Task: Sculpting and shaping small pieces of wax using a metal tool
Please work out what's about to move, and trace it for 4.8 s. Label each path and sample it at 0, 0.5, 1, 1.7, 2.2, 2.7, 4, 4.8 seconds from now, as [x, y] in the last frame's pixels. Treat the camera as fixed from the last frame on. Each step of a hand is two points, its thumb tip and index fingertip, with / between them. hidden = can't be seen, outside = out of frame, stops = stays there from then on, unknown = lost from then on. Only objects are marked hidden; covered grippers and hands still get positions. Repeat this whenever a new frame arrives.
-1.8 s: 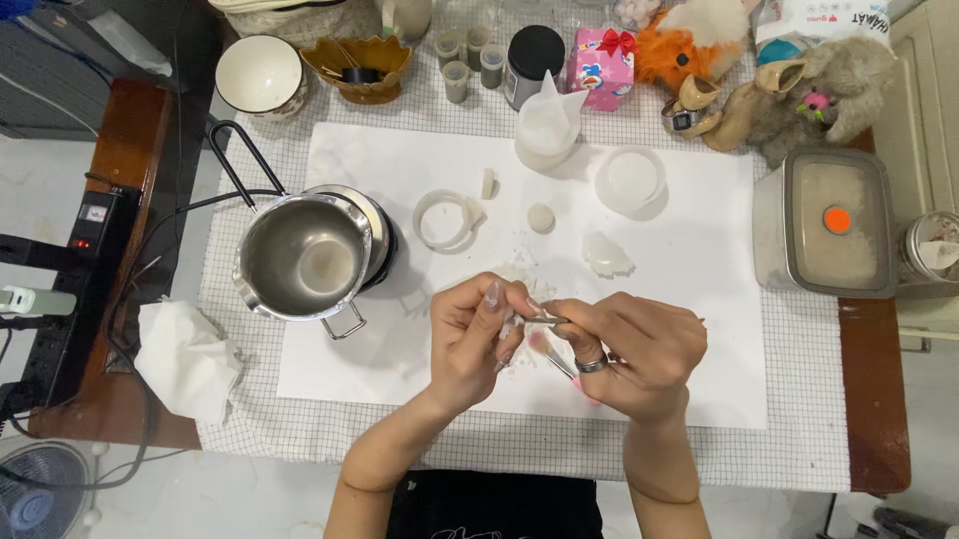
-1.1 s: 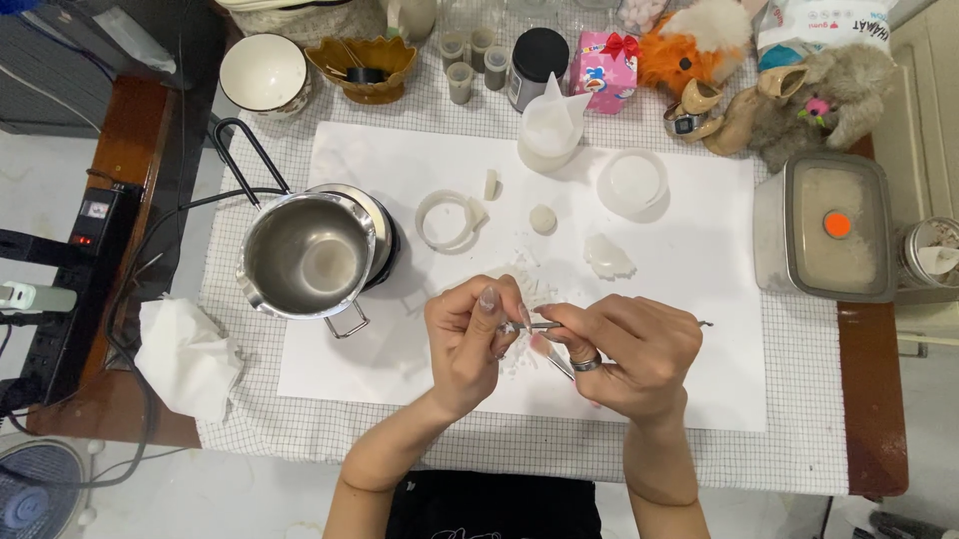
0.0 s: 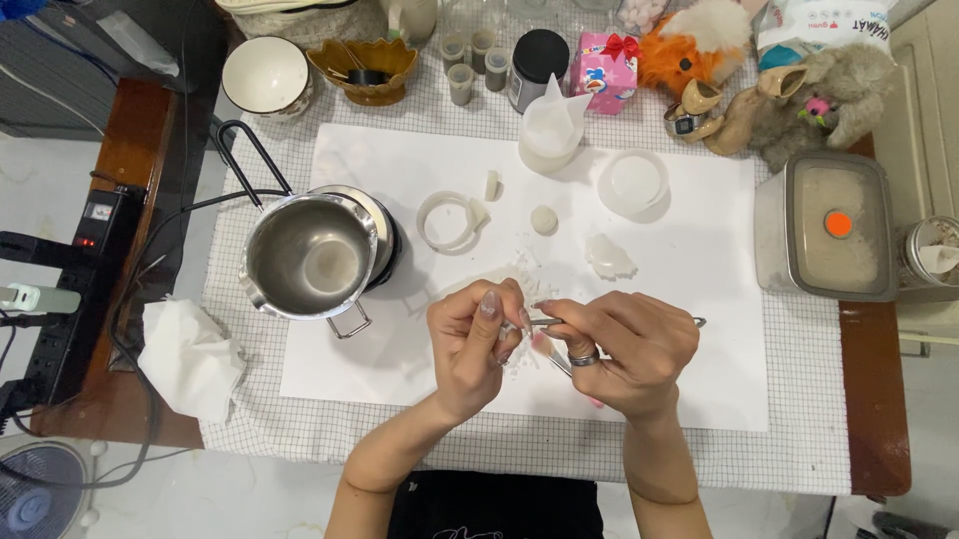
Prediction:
metal sculpting tool: [556, 322] [561, 319] [553, 311] [556, 324] [561, 309] [554, 318] [531, 346] [534, 334]
small white wax piece: [511, 326] [510, 335] [504, 312] [508, 322] [513, 311] [494, 302] [490, 347] [491, 334]
left hand: [492, 291]/[520, 328] [500, 296]/[534, 333] [487, 285]/[524, 299] [496, 294]/[525, 320] [493, 290]/[533, 312] [468, 267]/[503, 290] [471, 297]/[493, 348] [463, 290]/[505, 267]
right hand: [550, 317]/[546, 312] [558, 314]/[555, 312] [556, 308]/[551, 306] [554, 319]/[551, 316] [560, 303]/[553, 302] [558, 315]/[555, 310] [534, 339]/[531, 340] [546, 329]/[553, 335]

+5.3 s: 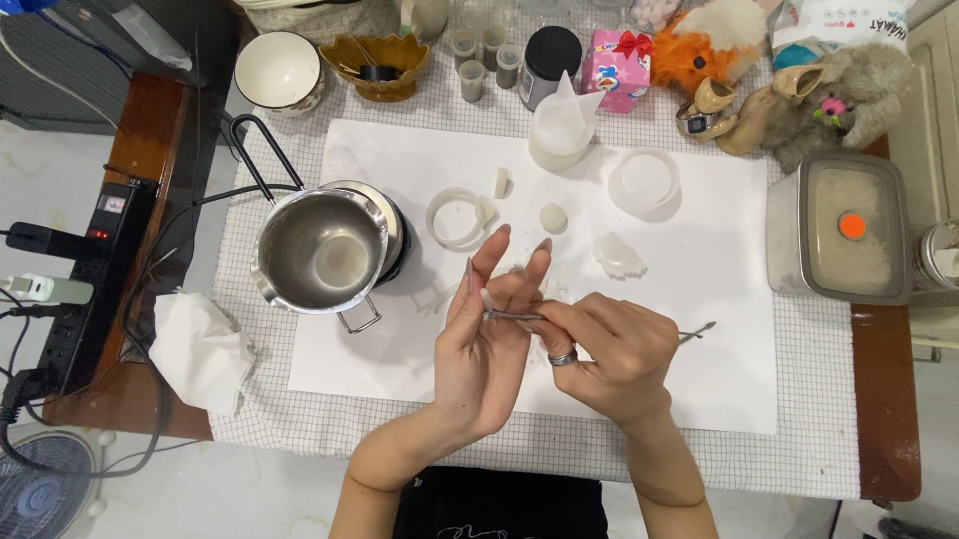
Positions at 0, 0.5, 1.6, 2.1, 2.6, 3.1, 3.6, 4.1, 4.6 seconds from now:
metal sculpting tool: [527, 316] [508, 317] [503, 317] [503, 316] [536, 307] [564, 299] [589, 293] hidden hidden
left hand: [475, 276]/[507, 236] [480, 272]/[497, 221] [496, 286]/[513, 226] [501, 288]/[521, 230] [483, 267]/[518, 221] [502, 256]/[501, 190] [568, 351]/[567, 347] [558, 336]/[580, 331] [525, 239]/[525, 199]
right hand: [537, 310]/[540, 318] [537, 327]/[516, 304] [571, 353]/[504, 299] [572, 344]/[505, 297] [574, 333]/[512, 270] [635, 312]/[560, 249] [598, 300]/[623, 328] [653, 337]/[577, 268] [650, 325]/[580, 256]

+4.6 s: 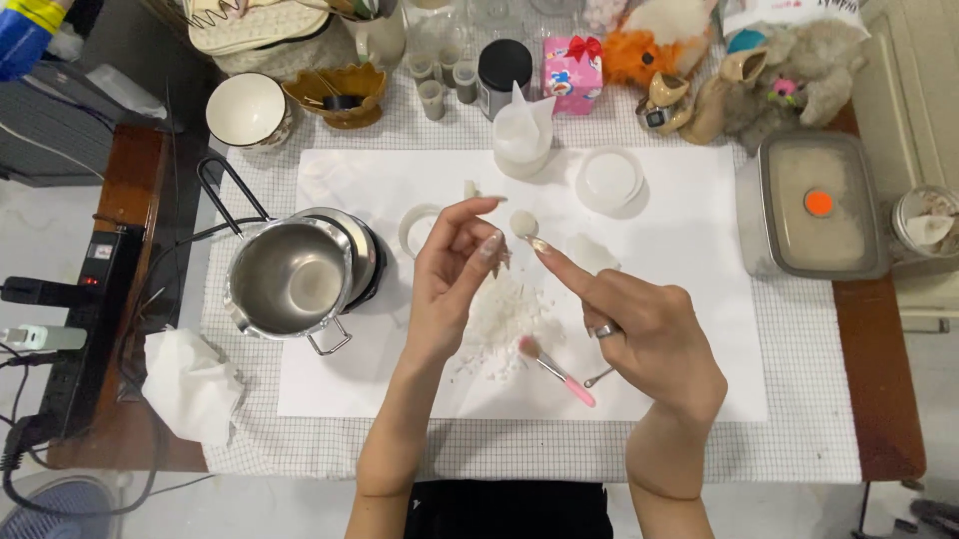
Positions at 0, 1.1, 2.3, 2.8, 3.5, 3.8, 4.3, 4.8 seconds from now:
small white wax piece: hidden [529, 326] [530, 327] [524, 315] [521, 300] [520, 308] stops
left hand: [494, 242]/[495, 205] [515, 315]/[501, 314] [520, 323]/[529, 316] [518, 315]/[528, 311] [509, 294]/[518, 285] [515, 302]/[524, 295] [527, 322]/[534, 313] [509, 309]/[521, 298]
right hand: [622, 324]/[548, 258] [546, 331]/[549, 273] [541, 333]/[529, 305] [543, 317]/[529, 300] [543, 327]/[528, 272] [540, 325]/[525, 281] [536, 325]/[526, 312] [536, 330]/[515, 290]

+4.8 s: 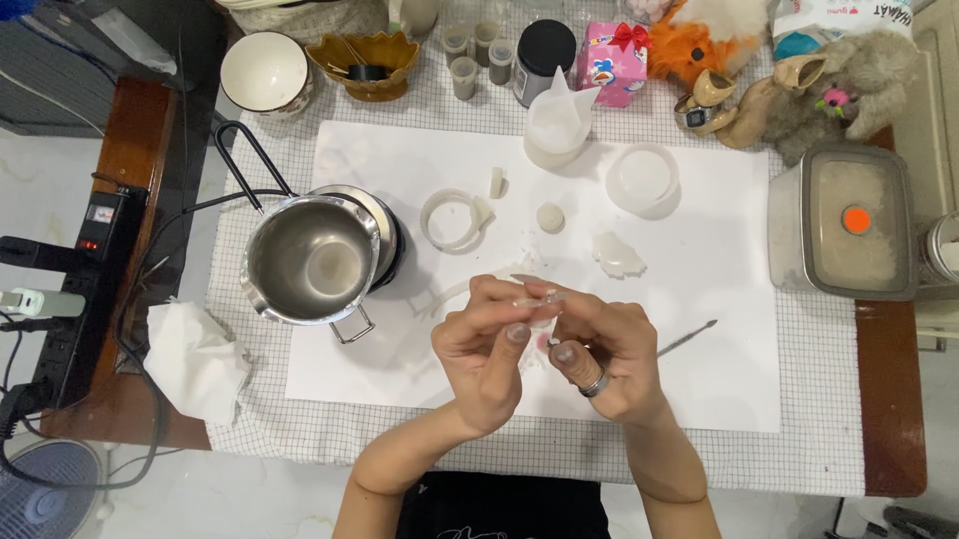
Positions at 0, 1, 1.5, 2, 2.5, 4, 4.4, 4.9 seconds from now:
metal sculpting tool: [556, 343] [556, 335] [558, 326] [610, 303] [589, 296] [572, 365] [555, 339] [543, 347]
small white wax piece: [539, 322] hidden hidden hidden [508, 287] hidden [534, 330] [534, 336]
left hand: [528, 323]/[541, 311] [535, 335]/[548, 326] [540, 325]/[547, 315] [502, 290]/[503, 269] [493, 275]/[508, 274] [561, 379]/[546, 345] [523, 343]/[529, 341] [526, 354]/[524, 343]
right hand: [557, 344]/[532, 299] [552, 331]/[539, 317] [558, 325]/[543, 312] [609, 314]/[599, 271] [593, 303]/[576, 255] [571, 360]/[543, 350] [566, 342]/[535, 310] [556, 348]/[529, 322]

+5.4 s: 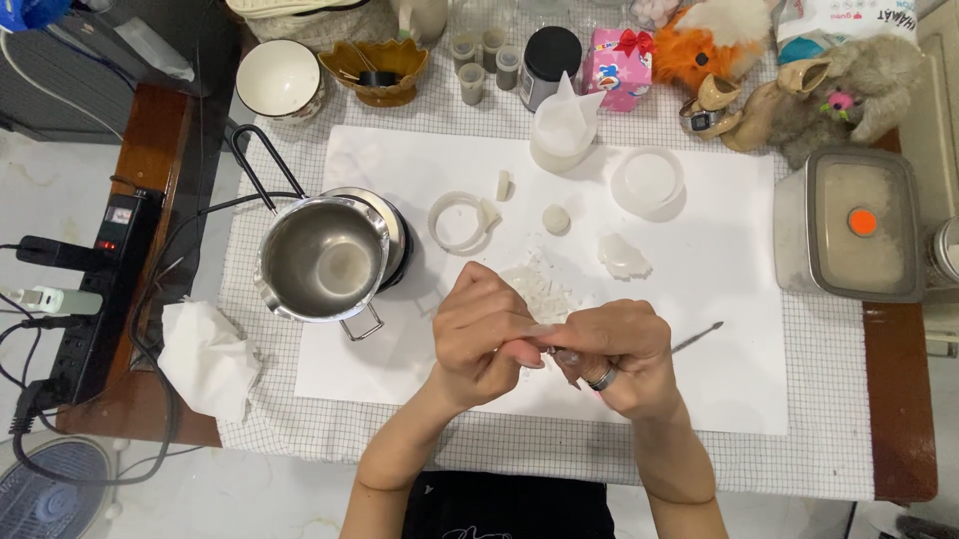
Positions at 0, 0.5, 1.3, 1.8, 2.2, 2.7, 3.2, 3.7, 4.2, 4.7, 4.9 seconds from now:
metal sculpting tool: [554, 352] [585, 312] [550, 339] [567, 315] [549, 337] [550, 335] [557, 331] [569, 314] [543, 337] [554, 340] [541, 349]
small white wax piece: [539, 332] [536, 324] [538, 333] [534, 328] [543, 327] [538, 329] [522, 319] [505, 308] [533, 325] [536, 334] [530, 321]
left hand: [539, 363]/[548, 345] [531, 339]/[540, 335] [534, 335]/[539, 336] [531, 327]/[544, 346] [520, 321]/[540, 348] [530, 325]/[536, 353] [536, 327]/[539, 339] [497, 301]/[514, 337] [523, 326]/[533, 330] [525, 338]/[540, 335] [516, 323]/[535, 328]
right hand: [563, 348]/[544, 337] [585, 323]/[558, 295] [559, 336]/[534, 317] [572, 321]/[546, 305] [562, 339]/[533, 311] [562, 335]/[541, 321] [560, 322]/[539, 314] [581, 320]/[553, 286] [554, 339]/[532, 307] [554, 335]/[523, 315] [550, 350]/[520, 308]

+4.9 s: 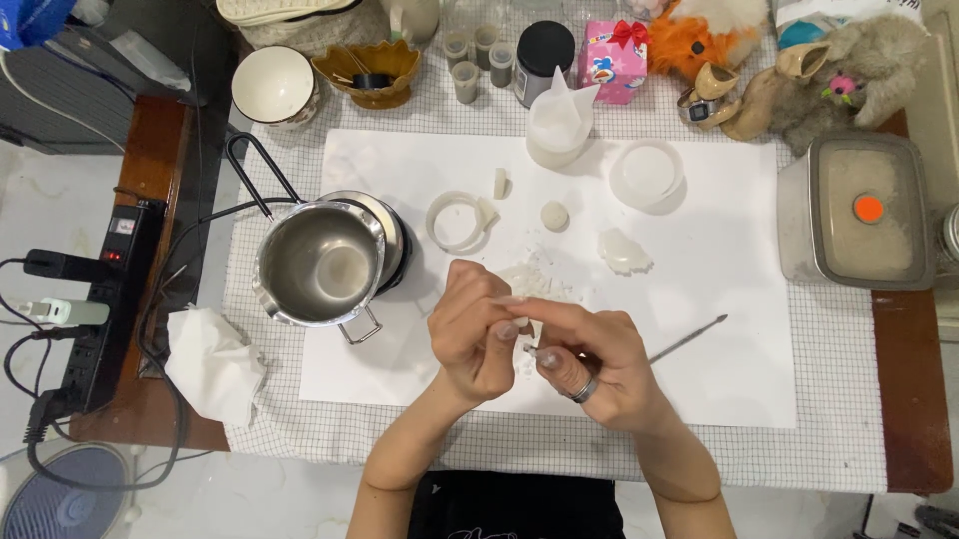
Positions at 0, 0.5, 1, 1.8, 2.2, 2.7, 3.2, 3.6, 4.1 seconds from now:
metal sculpting tool: [533, 350] [537, 339] [535, 345] [548, 316] [550, 303] [552, 344] stops
small white wax piece: [521, 322] [528, 333] [525, 341] [537, 316] [542, 303] [541, 331] [534, 338] [537, 337] [536, 345]
left hand: [507, 325]/[528, 329] [517, 335]/[534, 329] [512, 336]/[534, 334] [566, 326]/[540, 314] [544, 302]/[538, 318] [540, 342]/[538, 333] [533, 353]/[547, 326] [529, 340]/[556, 326] [538, 358]/[553, 337]
right hand: [543, 351]/[512, 310] [553, 341]/[530, 322] [539, 336]/[519, 325] [560, 317]/[550, 308] [559, 301]/[546, 273] [563, 345]/[538, 308] [559, 346]/[524, 316] [564, 350]/[540, 316] [563, 348]/[543, 311]

